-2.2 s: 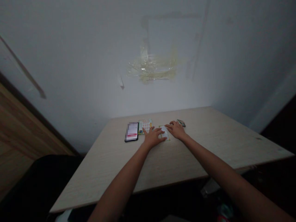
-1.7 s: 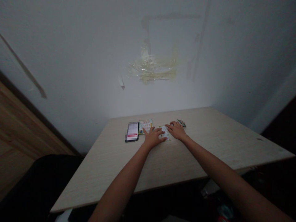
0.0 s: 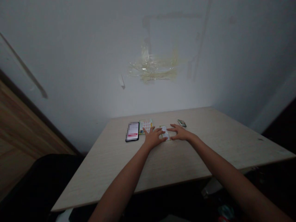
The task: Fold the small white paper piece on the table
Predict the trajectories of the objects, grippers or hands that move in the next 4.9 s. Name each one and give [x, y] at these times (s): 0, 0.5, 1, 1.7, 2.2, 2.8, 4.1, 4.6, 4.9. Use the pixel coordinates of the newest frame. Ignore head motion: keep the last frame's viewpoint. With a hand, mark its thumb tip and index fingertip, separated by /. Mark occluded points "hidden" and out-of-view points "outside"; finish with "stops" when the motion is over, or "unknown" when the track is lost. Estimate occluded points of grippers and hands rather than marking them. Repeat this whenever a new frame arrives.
right hand: [171, 139]/[167, 129] [171, 141]/[167, 129] [171, 134]/[170, 134] [169, 130]/[168, 129] [169, 127]/[167, 127] [168, 128]/[166, 125] [170, 135]/[168, 129] [171, 140]/[168, 130] [171, 141]/[168, 130]

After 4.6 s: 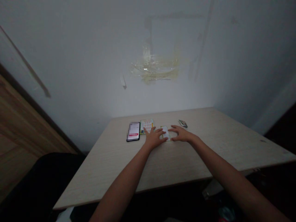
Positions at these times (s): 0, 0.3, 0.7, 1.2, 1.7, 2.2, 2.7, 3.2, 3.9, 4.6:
left hand: [168, 139]/[166, 133] [168, 138]/[167, 133] [166, 137]/[166, 131] [167, 138]/[166, 134] [167, 137]/[166, 134] [167, 136]/[164, 133] [166, 135]/[160, 127] [166, 136]/[164, 131] stops
right hand: [172, 140]/[168, 130] [172, 141]/[168, 131] [170, 140]/[167, 134] [170, 138]/[167, 134] [169, 136]/[168, 135] [170, 134]/[169, 135] [171, 134]/[166, 133] [173, 131]/[172, 129] [171, 139]/[168, 132] [171, 138]/[169, 132]

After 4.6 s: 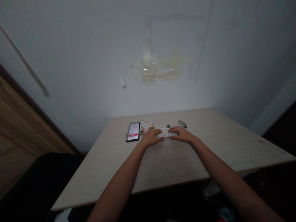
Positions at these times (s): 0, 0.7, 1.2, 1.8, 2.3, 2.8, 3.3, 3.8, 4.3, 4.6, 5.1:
left hand: [164, 138]/[162, 133] [164, 139]/[161, 129] [160, 132]/[159, 127] [162, 133]/[163, 132] stops
right hand: [170, 138]/[168, 132] [172, 131]/[171, 133] [171, 132]/[170, 128] [170, 133]/[167, 130] [169, 135]/[167, 133] [169, 136]/[168, 136] [169, 136]/[168, 136] [169, 135]/[167, 135] [168, 135]/[167, 134] [170, 133]/[168, 133] [166, 131]/[167, 131]

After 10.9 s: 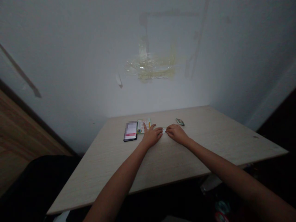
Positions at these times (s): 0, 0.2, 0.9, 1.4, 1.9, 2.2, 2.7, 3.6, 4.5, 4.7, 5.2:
right hand: [167, 133]/[165, 133] [167, 133]/[166, 133] [165, 134]/[165, 134] [168, 134]/[165, 134] [169, 133]/[167, 132] [168, 132]/[166, 131] [169, 131]/[168, 130] [171, 129]/[170, 128] [169, 133]/[167, 133] [168, 134]/[165, 134] [168, 135]/[166, 136]

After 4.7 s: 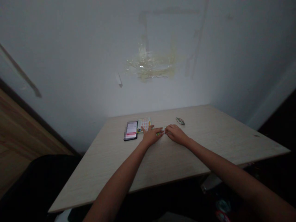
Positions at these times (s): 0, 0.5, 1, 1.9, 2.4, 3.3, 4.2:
right hand: [168, 133]/[165, 133] [167, 135]/[165, 135] [169, 132]/[167, 132] [171, 128]/[170, 128] [171, 127]/[170, 127] [169, 131]/[167, 131] [168, 134]/[165, 134]

